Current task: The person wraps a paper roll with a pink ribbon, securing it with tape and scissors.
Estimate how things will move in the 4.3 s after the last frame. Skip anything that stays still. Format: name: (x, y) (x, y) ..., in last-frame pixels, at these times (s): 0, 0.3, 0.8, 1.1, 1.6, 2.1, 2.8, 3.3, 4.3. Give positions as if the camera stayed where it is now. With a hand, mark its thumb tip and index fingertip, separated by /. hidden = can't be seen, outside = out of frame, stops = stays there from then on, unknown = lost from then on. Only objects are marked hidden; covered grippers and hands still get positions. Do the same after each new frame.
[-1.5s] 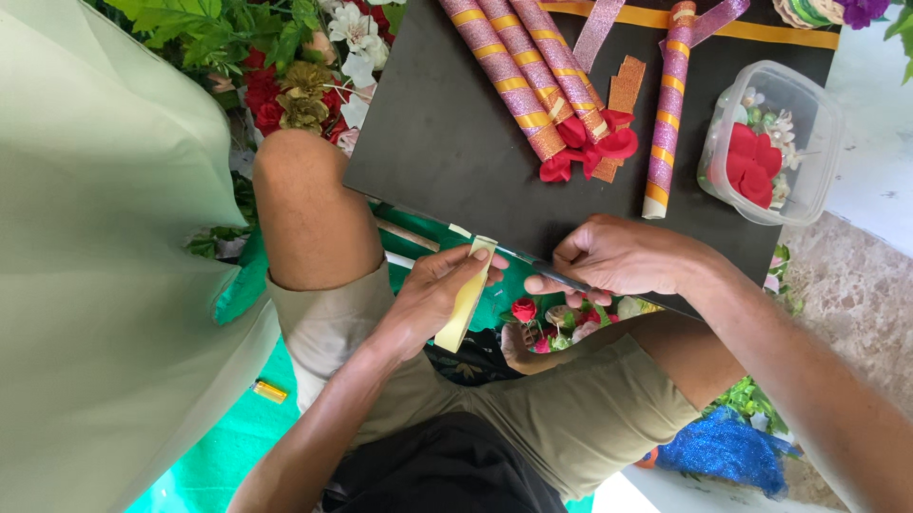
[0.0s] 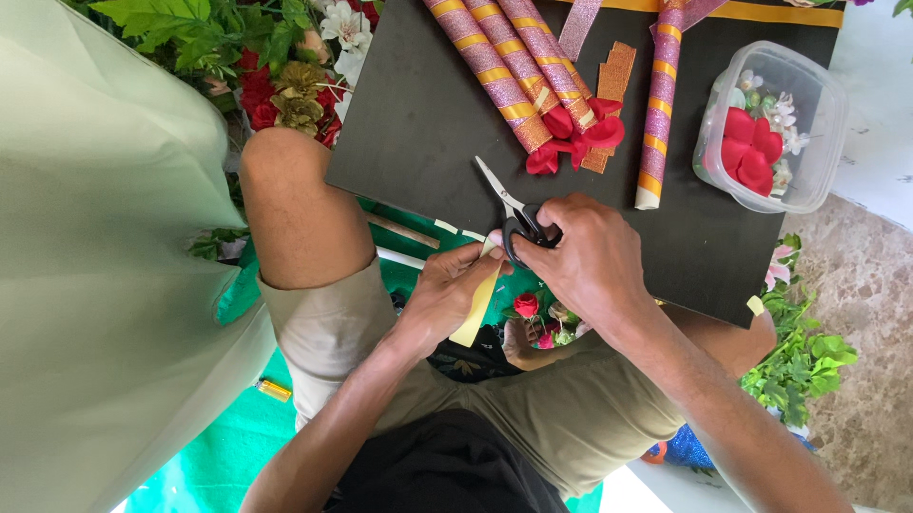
yellow tape roll: (475, 298) (478, 298) (480, 300) (480, 298) (477, 300) (477, 301) (463, 317) (501, 302) (500, 305)
black-handled scissors: (515, 211) (522, 214) (572, 286) (567, 280) (557, 275) (552, 273) (561, 290) (558, 227) (535, 219)
left hand: (498, 251)/(512, 255) (499, 252)/(515, 255) (499, 252)/(517, 261) (500, 253)/(517, 265) (498, 254)/(513, 268) (498, 254)/(513, 270) (487, 276)/(500, 291) (529, 256)/(543, 262) (532, 257)/(540, 262)
right hand: (510, 238)/(545, 229) (521, 243)/(554, 232) (559, 308)/(600, 330) (554, 299)/(596, 319) (543, 295)/(579, 315) (535, 299)/(574, 312) (557, 315)/(590, 321) (554, 253)/(577, 255) (535, 248)/(564, 243)

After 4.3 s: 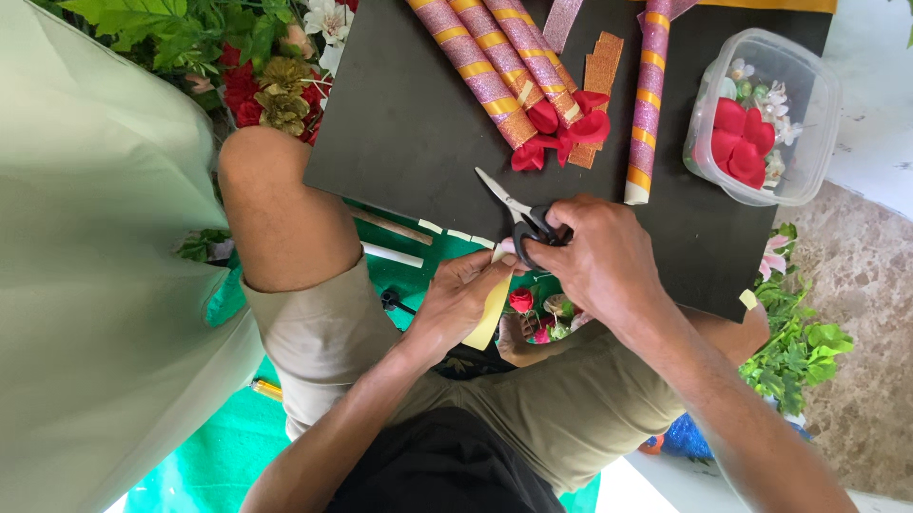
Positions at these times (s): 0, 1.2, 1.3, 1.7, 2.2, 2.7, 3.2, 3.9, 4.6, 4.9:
yellow tape roll: (488, 304) (487, 303) (487, 302) (487, 303) (486, 308) (504, 315) (512, 307) stops
black-handled scissors: (522, 215) (571, 284) (567, 283) (559, 277) (560, 278) (575, 272) (574, 250) (539, 222) (577, 247) (604, 304)
left hand: (519, 255)/(527, 260) (511, 260)/(523, 271) (511, 261)/(523, 272) (510, 261)/(521, 270) (511, 265)/(522, 274) (537, 275)/(546, 287) (535, 264)/(544, 275) (533, 267)/(538, 278) (530, 273)/(543, 278) (533, 271)/(546, 278)
right hand: (522, 245)/(552, 240) (556, 305)/(600, 324) (554, 304)/(596, 320) (545, 302)/(586, 314) (547, 306)/(595, 314) (577, 296)/(613, 307) (570, 281)/(600, 290) (543, 247)/(576, 241) (573, 281)/(599, 283) (595, 325)/(640, 345)

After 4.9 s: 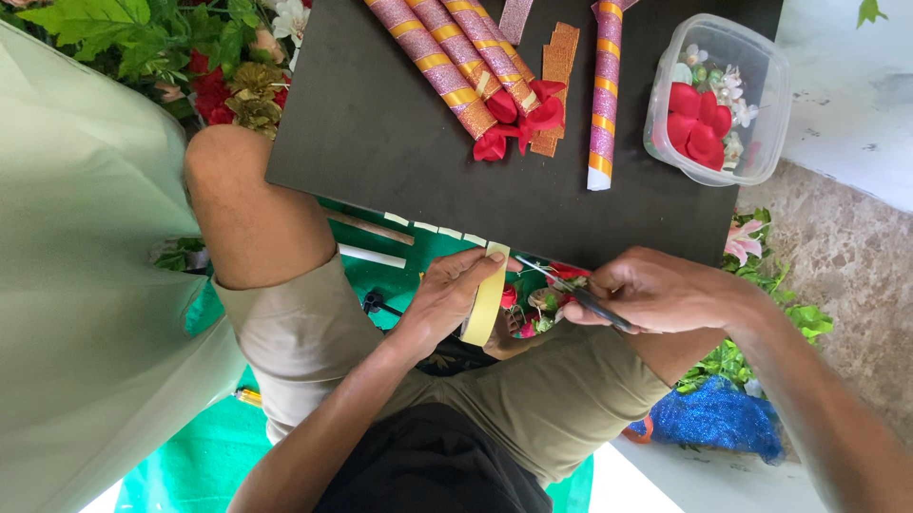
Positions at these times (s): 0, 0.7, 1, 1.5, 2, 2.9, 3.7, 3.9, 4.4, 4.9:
yellow tape roll: (485, 298) (482, 299) (481, 300) (482, 300) (474, 325) (504, 321) (508, 308) stops
black-handled scissors: (573, 289) (559, 274) (555, 272) (556, 272) (565, 294) (524, 266) (524, 234) (526, 229) (527, 225) (535, 224)
left hand: (503, 260)/(517, 267) (502, 257)/(519, 267) (504, 258)/(518, 266) (504, 259)/(518, 268) (502, 286)/(515, 296) (537, 325)/(529, 308) (518, 267)/(527, 271) (517, 270)/(528, 278) (515, 266)/(528, 274) (523, 261)/(535, 271)
right hand: (565, 310)/(611, 328) (545, 294)/(590, 308) (540, 297)/(588, 306) (541, 299)/(589, 299) (557, 324)/(602, 321) (524, 286)/(539, 284) (537, 253)/(545, 251) (538, 250)/(555, 250) (538, 248)/(550, 244) (556, 245)/(563, 240)

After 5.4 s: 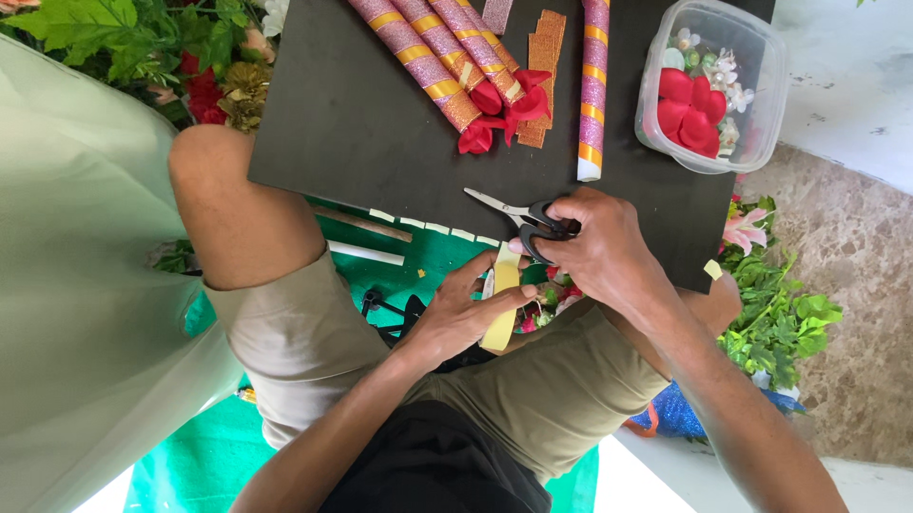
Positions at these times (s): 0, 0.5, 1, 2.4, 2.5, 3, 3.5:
yellow tape roll: (499, 305) (495, 315) (490, 314) (493, 306) (492, 306) (494, 306) (431, 341)
black-handled scissors: (522, 215) (521, 215) (521, 213) (571, 277) (568, 277) (568, 275) (614, 272)
left hand: (534, 295)/(522, 270) (525, 303)/(511, 291) (526, 307)/(516, 279) (516, 258)/(532, 269) (516, 257)/(532, 270) (516, 259)/(532, 270) (450, 292)/(475, 297)
right hand: (543, 235)/(553, 233) (524, 239)/(536, 238) (504, 251)/(527, 256) (554, 303)/(610, 317) (548, 303)/(603, 316) (552, 306)/(602, 308) (606, 309)/(683, 311)

